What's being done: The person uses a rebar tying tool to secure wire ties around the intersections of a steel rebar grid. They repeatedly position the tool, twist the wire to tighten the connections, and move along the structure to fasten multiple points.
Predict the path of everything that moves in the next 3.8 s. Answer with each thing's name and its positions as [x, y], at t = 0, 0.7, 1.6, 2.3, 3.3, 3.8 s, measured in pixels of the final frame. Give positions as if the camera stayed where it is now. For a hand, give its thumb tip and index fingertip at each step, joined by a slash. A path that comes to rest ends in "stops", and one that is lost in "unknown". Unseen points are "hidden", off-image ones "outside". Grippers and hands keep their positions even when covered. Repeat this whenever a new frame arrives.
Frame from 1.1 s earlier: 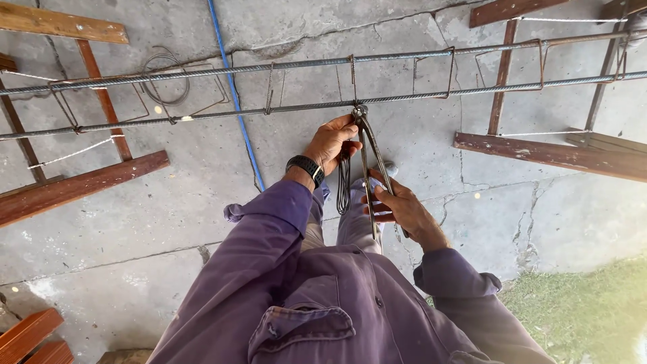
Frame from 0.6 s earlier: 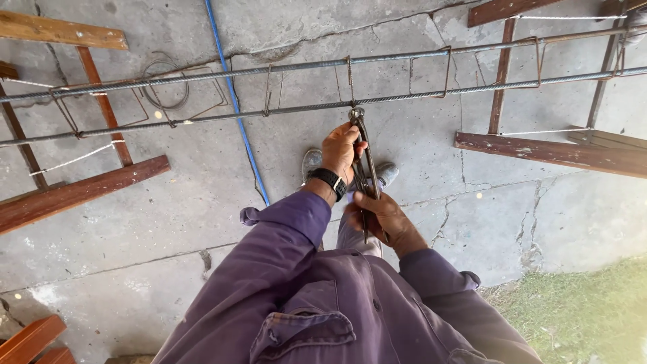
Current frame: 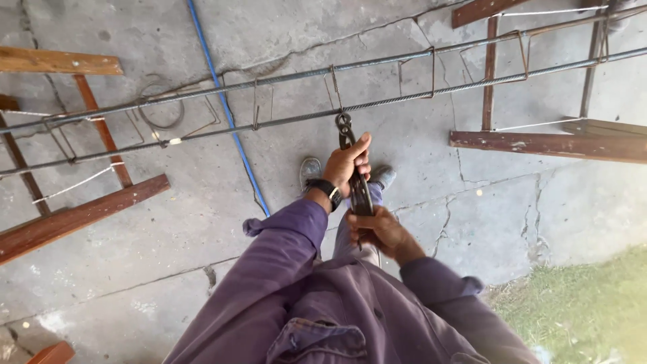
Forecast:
long steel tying pincers: [355, 170] [352, 158] [348, 154] [356, 169] [570, 189] [585, 184]
left hand: [372, 137]/[367, 158] [386, 155]/[366, 165] [378, 160]/[355, 167] [389, 159]/[372, 170] [468, 241]/[458, 253] [461, 214]/[438, 221]
right hand: [344, 222]/[349, 219] [347, 212]/[357, 208] [347, 217]/[352, 210] [363, 226]/[380, 227] [497, 219]/[494, 209] [523, 212]/[513, 213]

